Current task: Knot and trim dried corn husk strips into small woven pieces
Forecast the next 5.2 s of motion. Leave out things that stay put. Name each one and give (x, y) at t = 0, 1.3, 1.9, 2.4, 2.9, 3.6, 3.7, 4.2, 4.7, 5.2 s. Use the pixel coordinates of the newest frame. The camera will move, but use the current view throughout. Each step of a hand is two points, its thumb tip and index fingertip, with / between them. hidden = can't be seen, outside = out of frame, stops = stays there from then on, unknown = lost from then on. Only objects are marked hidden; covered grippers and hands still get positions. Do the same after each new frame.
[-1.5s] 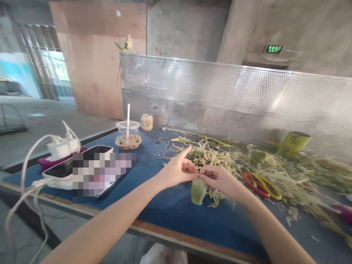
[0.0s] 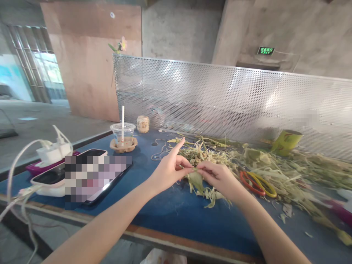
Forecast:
left hand: (193, 169)/(183, 139) (195, 174)/(188, 148) (195, 174)/(184, 146) (195, 172)/(183, 148) (195, 172)/(185, 143) (195, 172)/(185, 147) (195, 171)/(186, 144) (196, 172)/(187, 141) (196, 175)/(187, 144) (194, 175)/(191, 151)
right hand: (199, 171)/(197, 175) (195, 173)/(196, 180) (196, 171)/(199, 180) (196, 173)/(198, 180) (195, 169)/(202, 181) (197, 173)/(200, 183) (197, 172)/(200, 183) (196, 172)/(197, 179) stops

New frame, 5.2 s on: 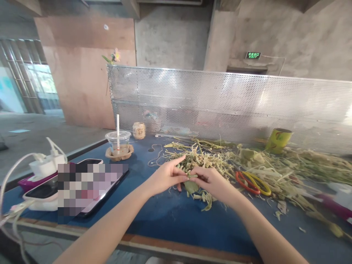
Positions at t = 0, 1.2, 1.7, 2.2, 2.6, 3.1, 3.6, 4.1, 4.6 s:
green corn husk piece: (191, 185) (191, 180) (189, 182) (187, 183) (188, 183) (187, 183) (188, 182) (187, 176) (190, 172)
left hand: (189, 179)/(186, 155) (190, 180)/(185, 156) (188, 183)/(187, 158) (190, 189)/(189, 159) (188, 187)/(187, 160) (190, 196)/(191, 173) (190, 188)/(193, 178) (187, 176)/(186, 152) (189, 173)/(188, 153)
right hand: (192, 179)/(191, 184) (191, 179)/(192, 183) (188, 182)/(194, 188) (188, 181)/(193, 192) (190, 182)/(194, 192) (190, 187)/(191, 194) (190, 186)/(194, 188) (190, 176)/(191, 183) (193, 172)/(196, 180)

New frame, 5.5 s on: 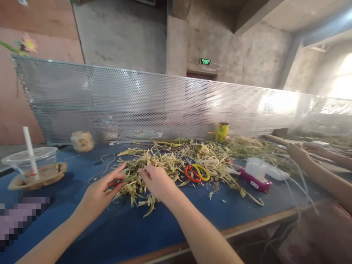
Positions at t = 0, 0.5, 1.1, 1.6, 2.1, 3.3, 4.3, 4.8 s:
green corn husk piece: (130, 178) (137, 186) (135, 176) (186, 156) (202, 162) (204, 162) (208, 164) (208, 174)
red and yellow scissors: (196, 172) (193, 174) (205, 161) (216, 197) (230, 192) (232, 195) (239, 185) (222, 170)
left hand: (126, 183)/(125, 164) (131, 189)/(136, 169) (130, 181)/(132, 163) (183, 161)/(175, 142) (200, 165)/(194, 144) (201, 164)/(195, 145) (207, 167)/(201, 146) (203, 176)/(201, 151)
right hand: (145, 171)/(145, 180) (193, 177)/(196, 174) (200, 165)/(210, 166) (212, 205)/(213, 209) (228, 196)/(223, 200) (228, 195)/(226, 204) (227, 183)/(233, 191) (210, 171)/(220, 169)

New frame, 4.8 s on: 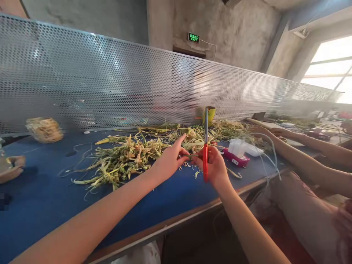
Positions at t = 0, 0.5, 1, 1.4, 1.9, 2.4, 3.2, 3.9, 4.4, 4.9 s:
green corn husk piece: (192, 156) (173, 138) (178, 140) (183, 146) (185, 149) (184, 158) (169, 164) (126, 170) (101, 168) (102, 166)
red and yellow scissors: (206, 150) (205, 168) (201, 174) (202, 175) (204, 178) (202, 189) (207, 169) (203, 167) stops
left hand: (187, 158)/(186, 134) (170, 141)/(158, 118) (178, 142)/(160, 118) (184, 148)/(167, 119) (186, 152)/(175, 121) (185, 161)/(172, 135) (169, 165)/(157, 139) (128, 174)/(116, 144) (104, 170)/(85, 147) (101, 168)/(86, 141)
right hand: (194, 152)/(205, 150) (194, 168)/(201, 172) (190, 176)/(197, 181) (192, 177)/(200, 184) (194, 179)/(205, 189) (191, 186)/(205, 200) (198, 166)/(207, 175) (127, 177)/(114, 175) (107, 172)/(99, 171) (108, 168)/(97, 169)

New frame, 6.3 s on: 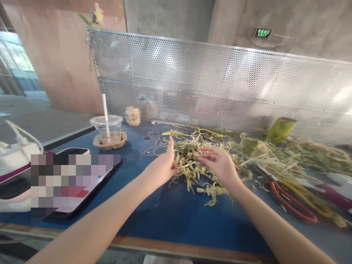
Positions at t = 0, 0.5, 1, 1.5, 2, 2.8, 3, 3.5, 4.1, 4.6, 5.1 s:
green corn husk piece: (197, 155) (203, 150) (196, 159) (194, 160) (195, 159) (196, 161) (196, 160) (195, 161) (198, 169) stops
small pale husk piece: hidden (183, 156) (192, 155) (191, 152) (190, 152) (194, 156) (194, 156) (198, 160) (203, 165) (198, 161) (197, 163)
left hand: (179, 171)/(171, 138) (183, 161)/(182, 129) (197, 169)/(175, 133) (197, 164)/(167, 130) (194, 162)/(172, 125) (193, 165)/(186, 129) (193, 164)/(185, 129) (195, 168)/(193, 135) (199, 170)/(183, 129) (195, 165)/(172, 127) (196, 167)/(184, 128)
right hand: (198, 157)/(199, 152) (206, 154)/(209, 148) (199, 162)/(200, 158) (202, 164)/(196, 165) (200, 162)/(197, 160) (199, 163)/(199, 164) (200, 163)/(199, 165) (196, 164)/(198, 155) (199, 167)/(198, 164) (196, 165)/(194, 163) (194, 169)/(194, 166)

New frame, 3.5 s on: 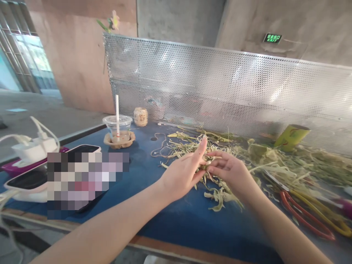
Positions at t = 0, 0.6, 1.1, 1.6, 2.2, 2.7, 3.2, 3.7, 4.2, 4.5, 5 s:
green corn husk piece: (205, 165) (208, 173) (206, 171) (206, 172) (202, 161) (204, 165) (204, 168) (156, 133) (160, 132) stops
small pale husk piece: (208, 164) (213, 169) (208, 165) (206, 167) (201, 154) (204, 159) (204, 162) (156, 128) (159, 128) stops
left hand: (205, 171)/(205, 139) (209, 174)/(194, 132) (205, 168)/(183, 130) (206, 171)/(195, 131) (202, 154)/(177, 140) (205, 160)/(185, 137) (203, 160)/(183, 139) (156, 129)/(135, 116) (160, 130)/(143, 114) stops
right hand: (206, 168)/(207, 158) (209, 171)/(207, 168) (206, 169)/(203, 167) (203, 173)/(202, 170) (203, 165)/(199, 164) (206, 168)/(198, 168) (204, 170)/(195, 168) (198, 162)/(192, 159) (188, 158)/(179, 159) (179, 161)/(176, 161) (176, 157)/(171, 157)

